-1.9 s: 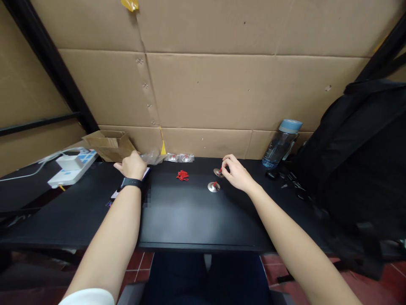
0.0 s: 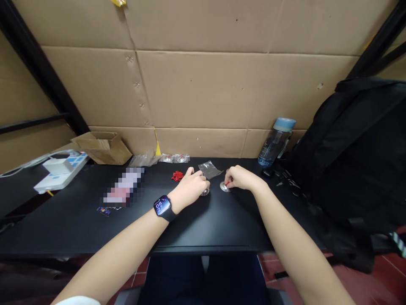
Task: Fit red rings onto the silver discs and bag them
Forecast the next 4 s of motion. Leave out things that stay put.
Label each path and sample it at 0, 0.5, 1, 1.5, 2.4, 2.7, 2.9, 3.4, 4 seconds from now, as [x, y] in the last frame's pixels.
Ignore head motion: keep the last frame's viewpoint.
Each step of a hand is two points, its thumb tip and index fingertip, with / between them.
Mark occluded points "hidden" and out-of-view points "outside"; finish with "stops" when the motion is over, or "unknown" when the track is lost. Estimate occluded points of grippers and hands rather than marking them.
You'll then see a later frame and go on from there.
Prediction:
silver disc with red ring: [205, 191] [205, 172] [204, 169] [206, 169] [225, 162] [225, 171] [227, 175] [222, 178] [215, 177]
silver disc with red ring: [225, 186] [214, 166] [207, 169] [208, 169] [226, 161] [226, 169] [227, 174] [222, 177] [216, 176]
left hand: [202, 185]/[205, 192] [198, 172]/[201, 171] [203, 168]/[199, 166] [204, 170]/[200, 166] [215, 191]/[218, 184] [214, 193]/[219, 187] [213, 195]/[219, 188] [213, 199]/[219, 190] [212, 200]/[219, 192]
right hand: [229, 187]/[227, 187] [220, 168]/[219, 170] [208, 169]/[210, 171] [208, 169]/[206, 162] [223, 166]/[221, 157] [225, 177]/[220, 168] [227, 182]/[222, 175] [221, 185]/[219, 180] [216, 178]/[215, 170]

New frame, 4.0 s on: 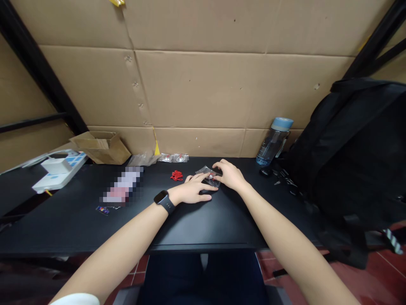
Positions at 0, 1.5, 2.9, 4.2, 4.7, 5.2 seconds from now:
small clear plastic bag: [209, 175] [205, 172] [201, 170] [197, 158] stops
silver disc with red ring: [214, 176] [206, 173] [201, 170] [197, 159] hidden hidden
silver disc with red ring: [214, 175] [206, 173] [201, 170] [197, 159] hidden hidden
small clear plastic bag: hidden hidden hidden [166, 139] [206, 175] [206, 175]
left hand: [211, 198]/[218, 190] [197, 174]/[195, 168] [193, 172]/[192, 172] [168, 150]/[167, 142] [193, 170]/[194, 164] [182, 181]/[183, 176]
right hand: [214, 177]/[213, 169] [214, 174]/[214, 165] [210, 175]/[204, 172] [230, 176]/[227, 168] stops

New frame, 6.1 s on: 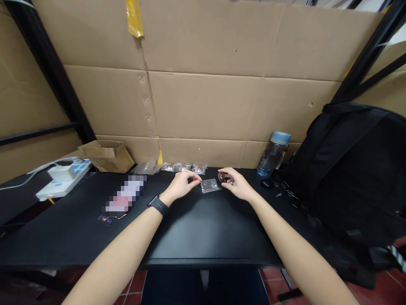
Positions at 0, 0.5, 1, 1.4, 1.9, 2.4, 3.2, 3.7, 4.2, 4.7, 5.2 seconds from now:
stack of silver discs: [225, 177] [216, 181] [213, 181] [214, 183] hidden hidden [233, 183] [234, 183] [233, 181] [222, 178] [217, 181]
silver disc: hidden hidden hidden hidden [207, 185] [212, 198] [214, 205] stops
small red ring: [200, 180] [206, 181] [207, 181] [207, 182] [205, 186] [213, 197] [217, 200] stops
small red ring: hidden hidden hidden hidden hidden hidden [180, 187] [192, 193] [193, 186] [201, 187] [203, 180]
left hand: [200, 181]/[201, 182] [206, 182]/[206, 182] [207, 182]/[209, 183] [206, 182]/[208, 183] [205, 178]/[209, 180] [213, 203]/[215, 198] [178, 190]/[180, 189] [189, 194]/[191, 194] [192, 185]/[192, 189] [202, 187]/[202, 188] [203, 181]/[204, 181]
right hand: [223, 184]/[219, 172] [212, 189]/[211, 174] [209, 192]/[212, 178] [210, 190]/[210, 184] [212, 190]/[212, 192] [218, 196]/[217, 197] [231, 186]/[229, 182] [232, 187]/[229, 183] [231, 184]/[229, 180] [220, 184]/[218, 176] [214, 187]/[212, 177]

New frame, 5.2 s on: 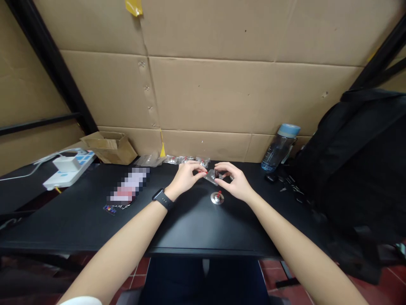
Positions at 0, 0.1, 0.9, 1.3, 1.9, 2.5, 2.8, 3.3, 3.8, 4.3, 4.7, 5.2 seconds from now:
stack of silver discs: [220, 174] [219, 174] [218, 176] hidden hidden hidden hidden [233, 176] [233, 176] [233, 176] [233, 176] hidden
silver disc: [217, 197] [217, 197] [217, 197] [217, 197] [217, 197] [217, 197] [217, 197] [217, 197] [216, 200] [208, 198] [214, 192] [214, 171]
silver disc: hidden hidden hidden [214, 175] [214, 177] [213, 177] [213, 177] [220, 181] [229, 191] [230, 192] [237, 190] [223, 168]
small red ring: [219, 193] [219, 193] [219, 193] [219, 193] [219, 193] [219, 193] [219, 193] [219, 193] [219, 196] [209, 194] [213, 186] [211, 171]
small red ring: [206, 173] [208, 175] [211, 176] [212, 175] [216, 178] [214, 177] [216, 181] [224, 180] [231, 188] [232, 189] [237, 186] [225, 168]
left hand: [206, 174]/[207, 174] [207, 174]/[208, 175] [210, 175]/[211, 177] [211, 175]/[212, 176] [215, 178]/[215, 179] [213, 185]/[216, 168] [215, 188]/[215, 174] [215, 189]/[213, 175] [219, 196]/[220, 197] [209, 192]/[207, 198] [215, 188]/[213, 190] [212, 170]/[210, 175]
right hand: [217, 180]/[215, 170] [215, 181]/[215, 168] [212, 184]/[215, 170] [217, 177]/[215, 177] [216, 180]/[216, 180] [218, 179]/[219, 181] [219, 181]/[219, 182] [226, 179]/[227, 181] [232, 189]/[232, 188] [232, 191]/[231, 192] [240, 188]/[239, 190] [226, 170]/[225, 173]

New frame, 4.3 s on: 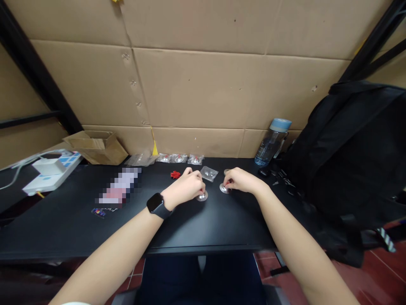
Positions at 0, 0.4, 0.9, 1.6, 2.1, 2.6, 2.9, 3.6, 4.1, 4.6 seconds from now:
small clear plastic bag: [209, 174] [209, 174] [209, 174] [209, 174] [209, 174] [207, 175] [207, 175] [210, 181] [209, 187] [209, 191]
silver disc: [202, 196] [208, 189] [207, 168] [207, 170] [212, 167] [214, 166] [216, 167] [222, 180] [221, 183] [221, 184]
silver disc: [225, 188] [231, 186] [216, 165] [209, 170] [213, 166] [216, 166] [217, 166] [223, 179] [222, 182] [221, 183]
small red ring: [203, 191] [206, 183] [204, 168] [205, 170] [208, 166] [211, 165] [211, 169] hidden hidden hidden
small red ring: [226, 185] [231, 182] [218, 165] [211, 170] [215, 169] [219, 168] [221, 168] [225, 179] [224, 181] [222, 181]
left hand: [203, 189]/[201, 195] [209, 185]/[207, 187] [204, 167]/[203, 172] [205, 168]/[205, 170] [200, 168]/[200, 169] [201, 183]/[203, 180] [203, 187]/[206, 181] [204, 190]/[206, 187] [203, 184]/[206, 189] [189, 190]/[203, 200]
right hand: [227, 187]/[225, 188] [234, 184]/[233, 186] [219, 166]/[218, 169] [211, 170]/[209, 162] [215, 166]/[214, 159] [217, 164]/[216, 158] [215, 171]/[214, 162] [224, 188]/[216, 180] [222, 190]/[217, 185] [220, 190]/[217, 186]

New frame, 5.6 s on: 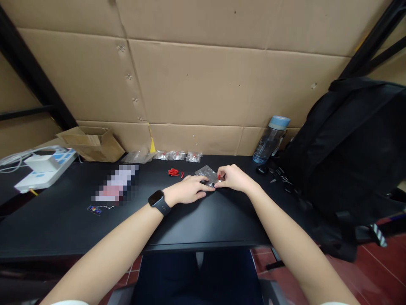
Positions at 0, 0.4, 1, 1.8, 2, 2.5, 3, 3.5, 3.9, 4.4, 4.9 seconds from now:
small clear plastic bag: [206, 175] [205, 174] [206, 176] [203, 179] [204, 178] [205, 174] [207, 177] [206, 178] [206, 180] [210, 158] [194, 156]
silver disc: [219, 179] [213, 182] [210, 180] [203, 179] [204, 178] [204, 174] [207, 176] [207, 178] [206, 180] [210, 158] [195, 156]
silver disc: [220, 178] [214, 181] [210, 179] [203, 179] [204, 178] [204, 174] [207, 176] [207, 178] [206, 180] [210, 158] [195, 156]
small red ring: [220, 176] [216, 179] [210, 176] hidden hidden hidden hidden [209, 177] [208, 179] hidden hidden
left hand: [205, 194]/[216, 191] [205, 194]/[216, 191] [201, 195]/[215, 192] [193, 181]/[198, 176] [197, 177]/[196, 178] [196, 174]/[197, 168] [200, 181]/[203, 178] [200, 174]/[202, 174] [200, 175]/[201, 176] [190, 171]/[191, 173] [187, 153]/[189, 149]
right hand: [217, 187]/[221, 181] [217, 186]/[216, 180] [212, 178]/[215, 170] [213, 179]/[208, 175] [210, 179]/[210, 179] [212, 176]/[211, 165] [211, 182]/[205, 176] [211, 174]/[208, 169] [208, 183]/[204, 177] [217, 161]/[211, 159] [202, 157]/[200, 151]

